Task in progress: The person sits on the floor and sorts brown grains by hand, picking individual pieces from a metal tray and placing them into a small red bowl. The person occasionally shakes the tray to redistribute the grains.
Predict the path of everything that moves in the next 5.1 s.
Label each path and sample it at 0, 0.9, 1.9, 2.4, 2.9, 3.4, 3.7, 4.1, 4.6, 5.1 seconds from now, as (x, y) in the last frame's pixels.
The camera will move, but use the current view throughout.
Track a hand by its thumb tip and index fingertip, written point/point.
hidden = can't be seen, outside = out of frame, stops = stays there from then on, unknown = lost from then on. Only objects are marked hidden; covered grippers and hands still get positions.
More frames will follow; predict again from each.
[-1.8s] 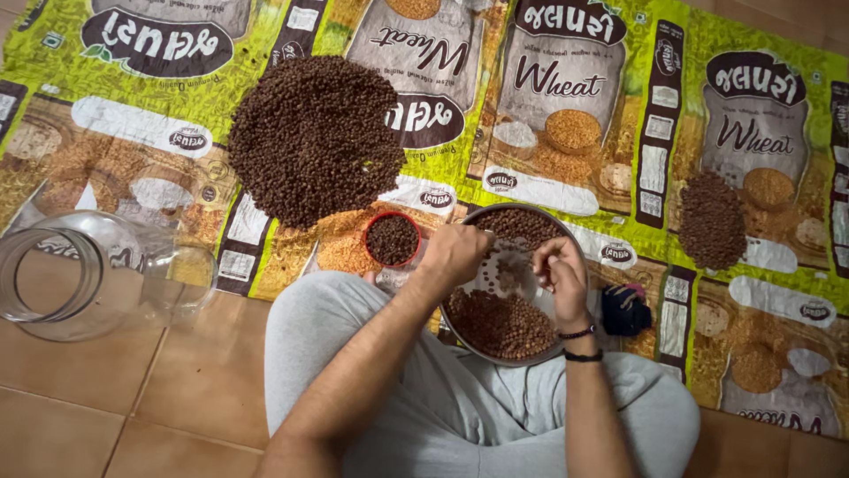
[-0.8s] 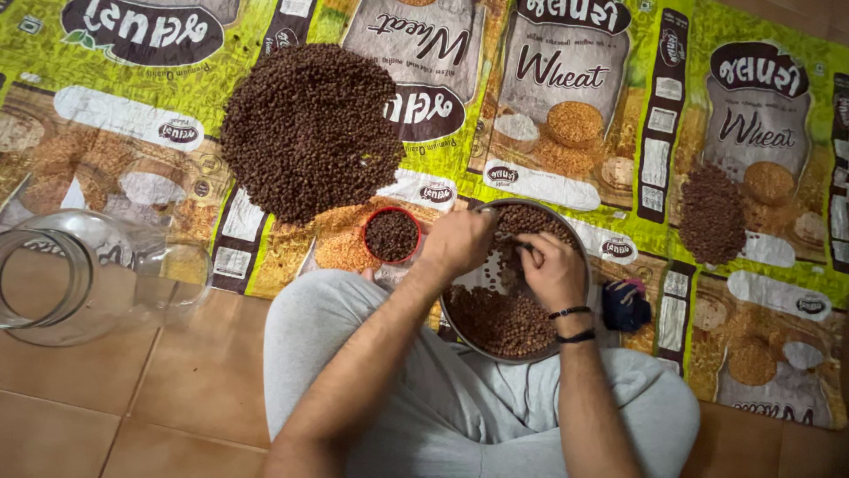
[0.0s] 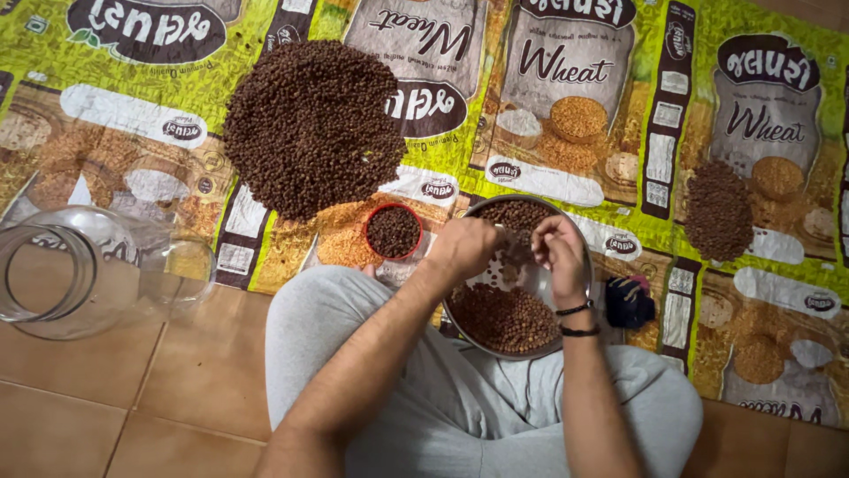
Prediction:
left hand: (482, 241)/(486, 244) (471, 230)/(479, 226) (488, 228)/(486, 222) (509, 210)/(515, 241) (519, 215)/(515, 253) (463, 218)/(466, 214) (462, 220)/(466, 221) (465, 221)/(468, 222) (459, 220)/(461, 222) (472, 215)/(471, 217)
right hand: (545, 232)/(538, 229) (524, 242)/(522, 238) (496, 242)/(497, 236) (549, 235)/(540, 231) (547, 248)/(538, 234) (550, 266)/(551, 230) (584, 257)/(577, 235) (554, 255)/(554, 247) (545, 252)/(548, 249) (540, 260)/(542, 256)

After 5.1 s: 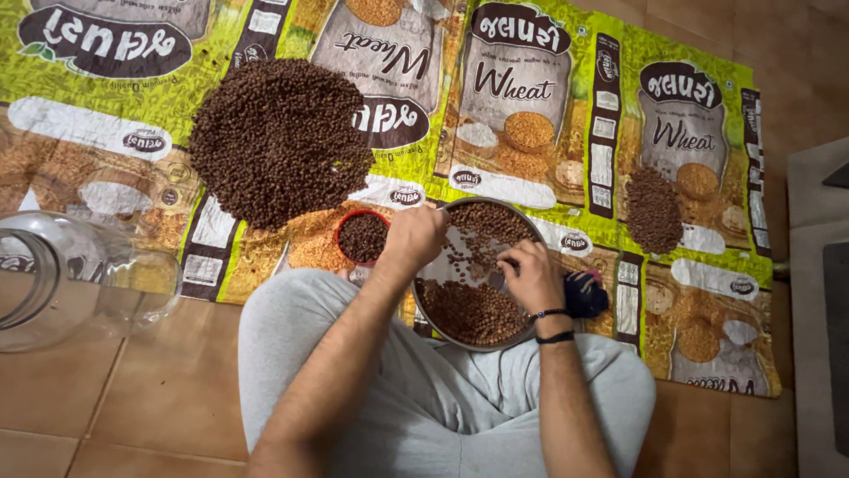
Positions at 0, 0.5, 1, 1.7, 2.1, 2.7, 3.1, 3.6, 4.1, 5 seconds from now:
left hand: (435, 226)/(433, 228) (458, 221)/(455, 224) (453, 236)/(452, 237) (494, 273)/(486, 305) (449, 245)/(446, 243) (443, 251)/(445, 248) (448, 254)/(451, 252) (454, 259)/(455, 258) (486, 233)/(494, 277) (476, 243)/(464, 253)
right hand: (500, 262)/(501, 258) (530, 244)/(522, 241) (492, 260)/(495, 257) (495, 303)/(483, 286) (548, 274)/(546, 252) (520, 271)/(525, 266) (515, 273)/(520, 270) (511, 269)/(515, 263) (520, 264)/(522, 260) (511, 251)/(513, 251)

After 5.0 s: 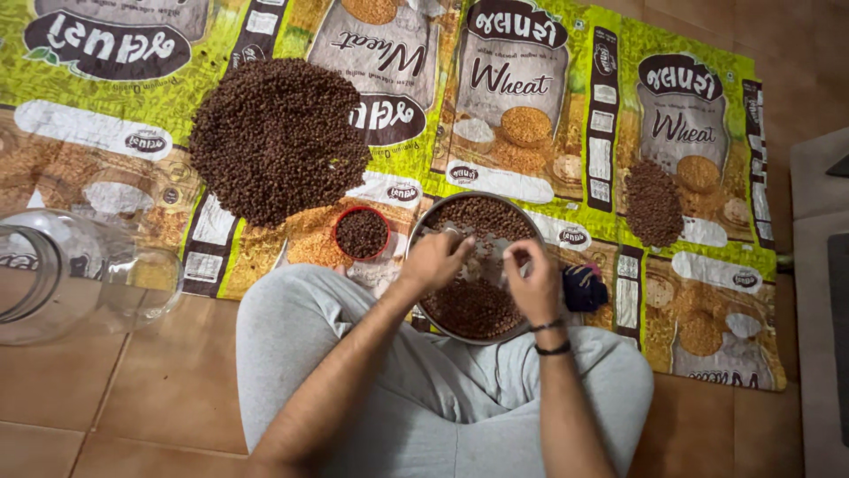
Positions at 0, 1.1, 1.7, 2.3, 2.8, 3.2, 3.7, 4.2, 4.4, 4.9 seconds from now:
left hand: (470, 243)/(459, 254) (480, 262)/(486, 263) (474, 256)/(482, 255) (471, 213)/(478, 229) (483, 219)/(474, 222) (428, 228)/(423, 223) (417, 218)/(420, 216) (429, 236)/(430, 235) (434, 217)/(432, 215) (295, 139)/(325, 139)
right hand: (505, 252)/(507, 251) (525, 264)/(518, 244) (514, 268)/(515, 259) (537, 241)/(537, 236) (515, 257)/(509, 230) (533, 269)/(513, 248) (507, 266)/(496, 247) (489, 253)/(482, 231) (477, 258)/(468, 236) (459, 249)/(453, 221)

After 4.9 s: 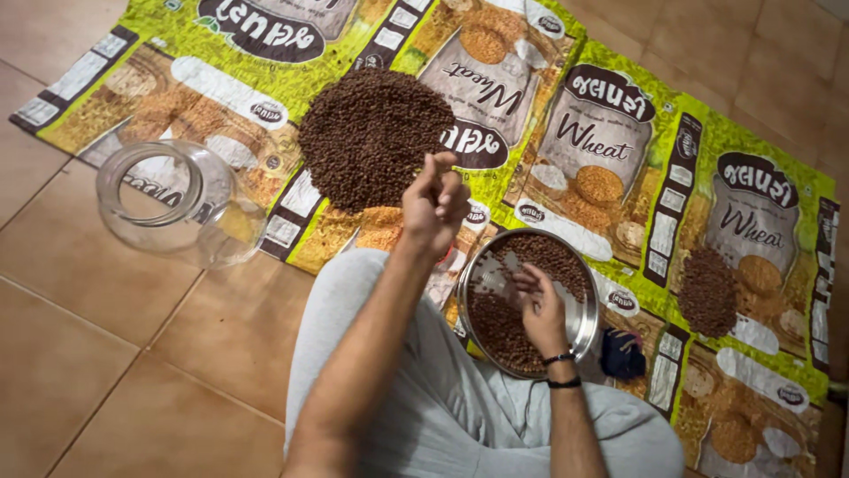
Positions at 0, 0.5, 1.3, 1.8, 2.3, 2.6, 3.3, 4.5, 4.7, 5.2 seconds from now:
left hand: (425, 157)/(450, 162) (417, 156)/(439, 160) (476, 199)/(476, 208) (465, 208)/(455, 210) (451, 184)/(437, 197) (459, 196)/(446, 200) (488, 248)/(493, 244) (500, 245)/(506, 243) (500, 247)/(506, 244) (516, 213)/(517, 216)
right hand: (524, 292)/(524, 264) (490, 285)/(486, 261) (495, 293)/(486, 275) (537, 297)/(530, 283) (555, 297)/(547, 284) (577, 292)/(572, 280) (521, 274)/(513, 253) (532, 280)/(530, 269) (529, 281)/(531, 271) (519, 282)/(529, 277)

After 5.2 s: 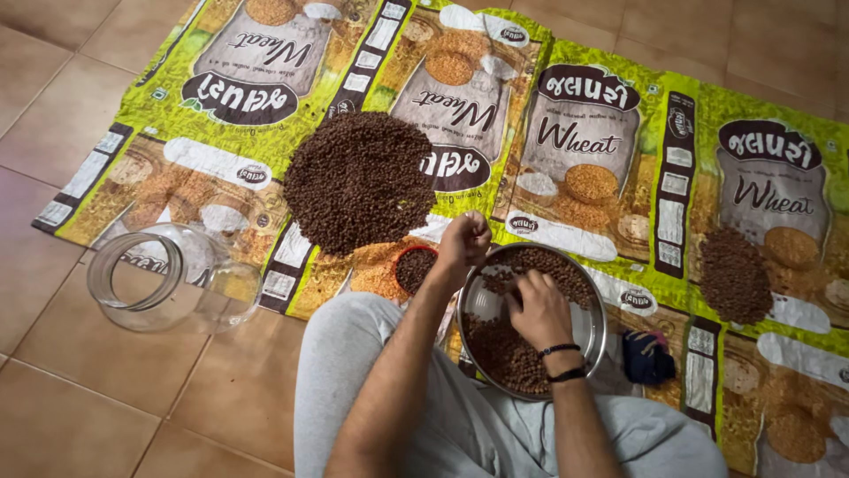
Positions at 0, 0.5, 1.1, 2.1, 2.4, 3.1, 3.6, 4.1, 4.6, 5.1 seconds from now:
left hand: (490, 229)/(492, 231) (487, 265)/(492, 263) (489, 227)/(494, 244) (499, 249)/(496, 250) (481, 232)/(488, 249) (492, 283)/(497, 281) (499, 283)/(502, 286) (502, 277)/(505, 278) stops
right hand: (507, 297)/(517, 290) (555, 280)/(555, 276) (511, 287)/(515, 280) (499, 299)/(500, 293) (529, 274)/(529, 273) (560, 302)/(553, 292) (544, 312)/(545, 305) (543, 300)/(544, 299) (529, 310)/(533, 304) (556, 293)/(557, 291)

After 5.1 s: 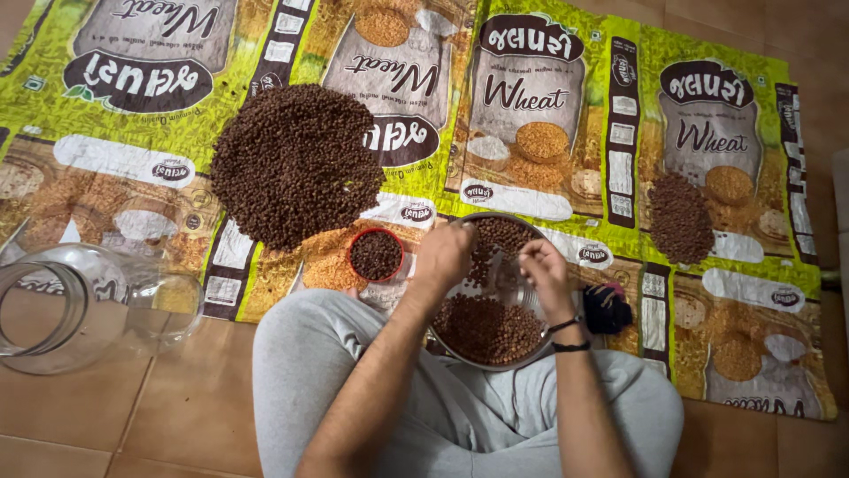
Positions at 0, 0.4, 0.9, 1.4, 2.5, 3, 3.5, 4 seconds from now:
left hand: (464, 243)/(468, 241) (474, 227)/(475, 235) (488, 270)/(491, 255) (484, 272)/(487, 257) (487, 283)/(483, 261) (472, 256)/(475, 254) stops
right hand: (521, 256)/(522, 254) (513, 255)/(512, 248) (519, 270)/(519, 260) (511, 272)/(516, 263) (507, 264)/(506, 255) (514, 267)/(518, 264) (504, 261)/(504, 257) (540, 253)/(538, 249)

